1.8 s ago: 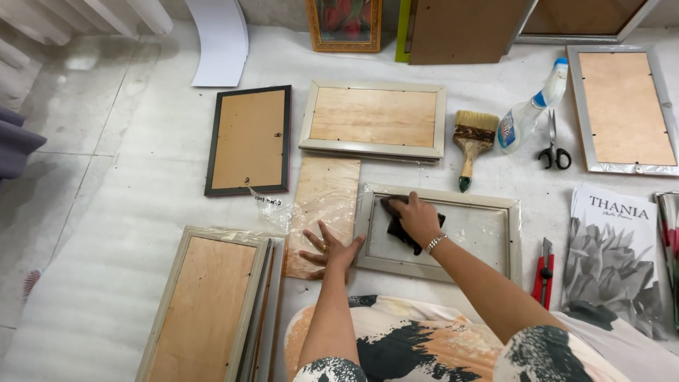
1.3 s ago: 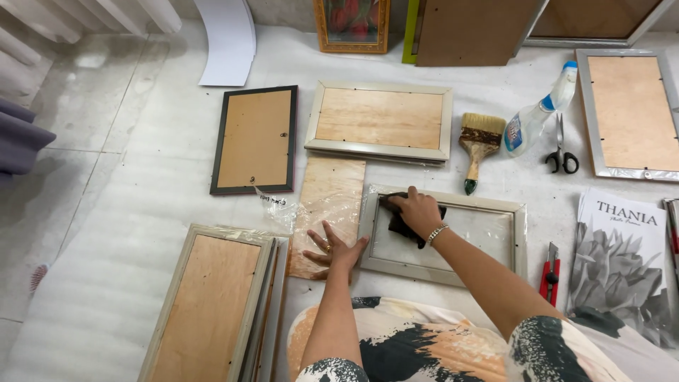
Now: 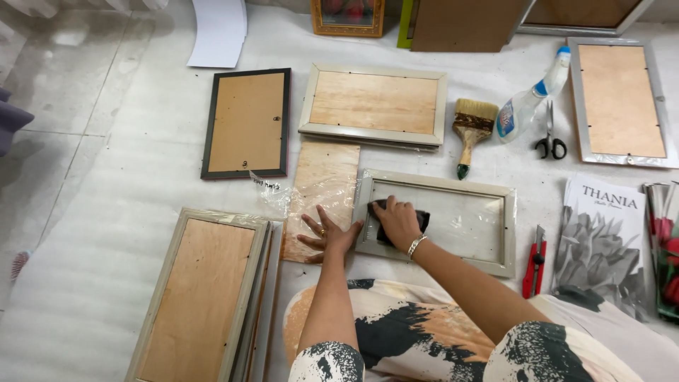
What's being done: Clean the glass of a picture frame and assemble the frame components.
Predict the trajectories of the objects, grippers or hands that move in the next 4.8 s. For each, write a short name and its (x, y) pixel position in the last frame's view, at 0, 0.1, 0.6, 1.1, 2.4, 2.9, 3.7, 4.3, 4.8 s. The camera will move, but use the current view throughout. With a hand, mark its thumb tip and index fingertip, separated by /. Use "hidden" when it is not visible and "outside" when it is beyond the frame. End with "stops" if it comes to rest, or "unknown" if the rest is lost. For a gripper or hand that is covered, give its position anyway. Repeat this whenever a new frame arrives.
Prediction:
black cleaning cloth: (397, 225) (392, 234) (461, 242) (509, 159) (548, 166) stops
red tulip print sheet: (673, 249) (673, 249) (673, 249) (673, 249) (666, 164) outside (468, 212) (450, 215) (450, 214)
left hand: (361, 221)/(316, 207) (362, 221)/(316, 208) (348, 218)/(303, 207) (333, 236)/(319, 230) (327, 232)/(312, 229) (326, 222)/(296, 217) (392, 218)/(375, 207) (394, 226)/(381, 194) (400, 231)/(397, 205)
right hand: (387, 213)/(374, 207) (383, 229)/(370, 221) (462, 234)/(443, 222) (508, 159)/(509, 142) (636, 196)/(641, 201) outside (504, 206)/(512, 181) (478, 236)/(482, 216) (480, 231)/(482, 210)

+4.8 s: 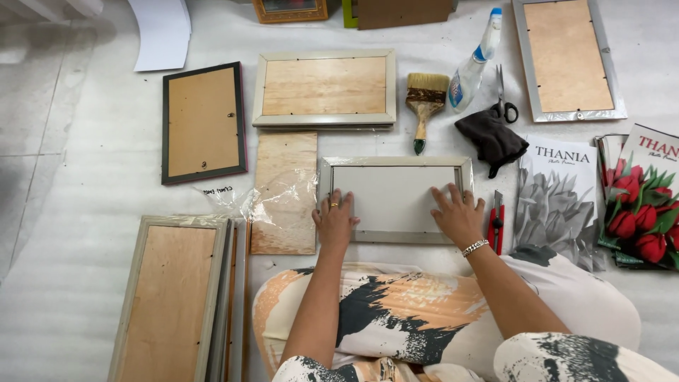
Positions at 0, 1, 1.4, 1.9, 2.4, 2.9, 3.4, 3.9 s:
clear plastic sheet with black writing: (265, 199) (236, 196) (395, 190) (392, 196) stops
left hand: (357, 219)/(351, 194) (263, 187)/(252, 182) (401, 207)/(403, 189) (423, 240)/(413, 206) (342, 209)/(328, 190) (351, 215)/(331, 192) (356, 216)/(338, 192) (324, 198)/(300, 185)
right hand: (434, 210)/(435, 190) (431, 212)/(432, 190) (446, 181)/(446, 181) (445, 177)/(447, 188) (453, 191)/(467, 184) (429, 204)/(430, 188) (448, 217)/(449, 204) (456, 207)/(458, 200)

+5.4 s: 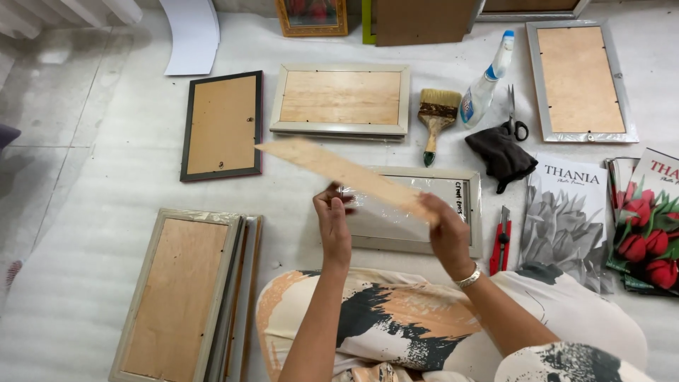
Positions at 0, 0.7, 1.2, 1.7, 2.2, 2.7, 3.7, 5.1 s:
clear plastic sheet with black writing: (401, 218) (446, 207) (447, 207) (449, 207) (450, 207) (453, 207) hidden hidden
plywood backing board: (350, 178) (362, 203) (364, 199) (369, 199) (372, 203) (375, 205) (403, 209) (406, 210)
left hand: (335, 196)/(339, 193) (298, 201)/(302, 200) (302, 199)/(305, 199) (308, 197)/(309, 199) (315, 201)/(314, 206) (341, 210)/(312, 202) (367, 213)/(342, 191) (352, 194)/(345, 175)
right hand: (433, 212)/(423, 206) (455, 207)/(452, 191) (458, 215)/(458, 197) (457, 214)/(458, 197) (457, 214)/(459, 195) (455, 214)/(455, 195) (452, 216)/(457, 193) (454, 216)/(460, 192)

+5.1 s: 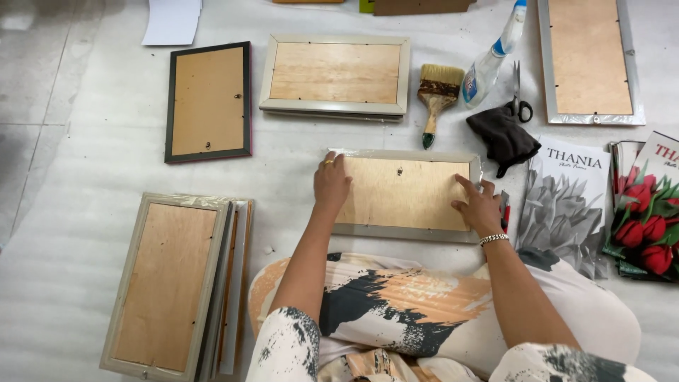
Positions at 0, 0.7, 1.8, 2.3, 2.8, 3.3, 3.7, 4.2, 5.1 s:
left hand: (348, 179)/(341, 158) (374, 208)/(370, 178) (357, 207)/(355, 180) (337, 186)/(321, 184) (338, 187)/(320, 183) (343, 213)/(335, 169) (342, 213)/(329, 184) (425, 224)/(426, 190) (426, 223)/(427, 188)
right hand: (454, 201)/(461, 177) (454, 202)/(462, 178) (454, 202)/(461, 178) (451, 202)/(460, 178) (451, 204)/(459, 178) (459, 207)/(469, 177) (469, 197)/(475, 196) stops

